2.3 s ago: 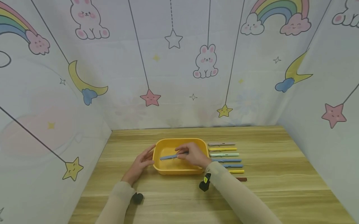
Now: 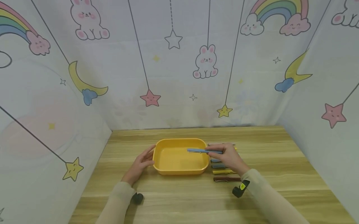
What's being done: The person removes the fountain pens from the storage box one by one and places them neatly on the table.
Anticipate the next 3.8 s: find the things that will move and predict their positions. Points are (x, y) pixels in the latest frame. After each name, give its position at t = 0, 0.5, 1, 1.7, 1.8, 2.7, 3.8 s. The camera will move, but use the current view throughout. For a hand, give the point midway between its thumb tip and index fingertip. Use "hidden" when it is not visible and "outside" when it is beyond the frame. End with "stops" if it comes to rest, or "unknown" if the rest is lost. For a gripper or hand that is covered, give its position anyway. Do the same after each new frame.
light blue fountain pen: (205, 151) (216, 153) (226, 159) (231, 174) (231, 176) (232, 188) (233, 187)
right hand: (204, 150) (215, 152) (225, 159) (230, 173) (230, 175) (231, 187) (231, 185)

